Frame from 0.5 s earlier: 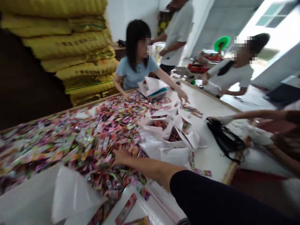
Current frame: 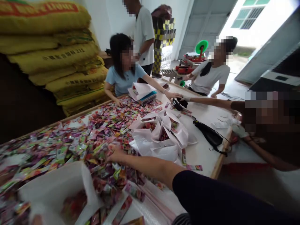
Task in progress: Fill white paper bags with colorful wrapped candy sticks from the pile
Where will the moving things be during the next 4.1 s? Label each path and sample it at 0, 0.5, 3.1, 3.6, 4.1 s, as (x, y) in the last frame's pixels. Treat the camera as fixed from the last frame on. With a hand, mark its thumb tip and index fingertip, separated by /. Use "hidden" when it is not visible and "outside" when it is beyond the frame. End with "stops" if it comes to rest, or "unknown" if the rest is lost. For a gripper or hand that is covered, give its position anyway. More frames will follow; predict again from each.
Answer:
white paper bag: hidden (68, 224) hidden outside (94, 193)
handful of wrapped candy sticks: (107, 153) (61, 178) hidden hidden (76, 203)
right hand: (105, 164)/(106, 156) (47, 186)/(52, 187) (44, 206)/(59, 189) (34, 216)/(43, 208) (94, 161)/(95, 164)

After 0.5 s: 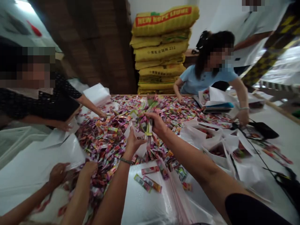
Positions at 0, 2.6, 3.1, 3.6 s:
white paper bag: (136, 139) hidden (131, 138) (151, 135)
handful of wrapped candy sticks: (149, 114) hidden hidden (143, 132)
right hand: (146, 112)/(144, 115) (134, 122)/(138, 121) (133, 122)/(134, 123) (161, 119)/(159, 121)

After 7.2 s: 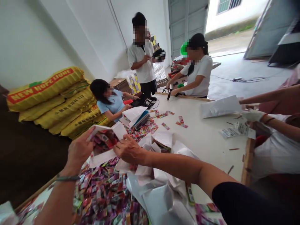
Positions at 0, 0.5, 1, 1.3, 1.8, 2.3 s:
white paper bag: (106, 145) (142, 140) (146, 139) (150, 139) stops
handful of wrapped candy sticks: (103, 141) (142, 143) (146, 141) (149, 139) stops
left hand: (90, 141)/(93, 130) (137, 146)/(141, 141) (109, 224)/(107, 216) outside outside outside
right hand: (116, 150)/(117, 151) (143, 151)/(143, 151) unknown

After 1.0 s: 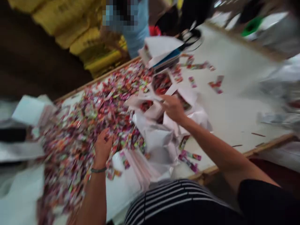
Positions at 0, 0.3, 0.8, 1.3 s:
left hand: (111, 137)/(109, 132) (113, 195)/(112, 192) (121, 198)/(116, 193) (124, 182)/(124, 176)

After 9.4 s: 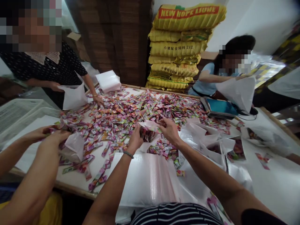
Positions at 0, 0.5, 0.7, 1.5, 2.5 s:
white paper bag: (149, 135) (149, 133) (151, 135) (155, 136) (199, 100)
left hand: (143, 139)/(140, 125) (142, 143)/(142, 127) (140, 140)/(141, 126) (147, 136)/(142, 125) (154, 137)/(150, 135)
right hand: (157, 128)/(158, 127) (154, 133)/(154, 123) (158, 123)/(159, 125) (167, 140)/(164, 140) (207, 91)/(201, 91)

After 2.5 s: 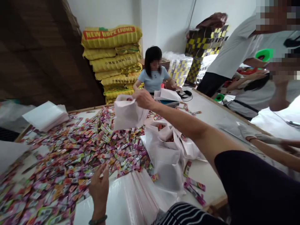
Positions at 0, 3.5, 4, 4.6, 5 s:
white paper bag: (128, 114) (169, 120) stops
white paper bag: (117, 203) (84, 183) (90, 174) (97, 165) (96, 167)
handful of wrapped candy sticks: hidden (105, 148) (105, 156) (104, 166) (103, 168)
left hand: (107, 168)/(105, 165) (109, 161)/(98, 152) unknown
right hand: (138, 101)/(134, 102) (113, 154)/(109, 144) (106, 160)/(94, 144) (125, 124)/(131, 122) (111, 147)/(114, 137)

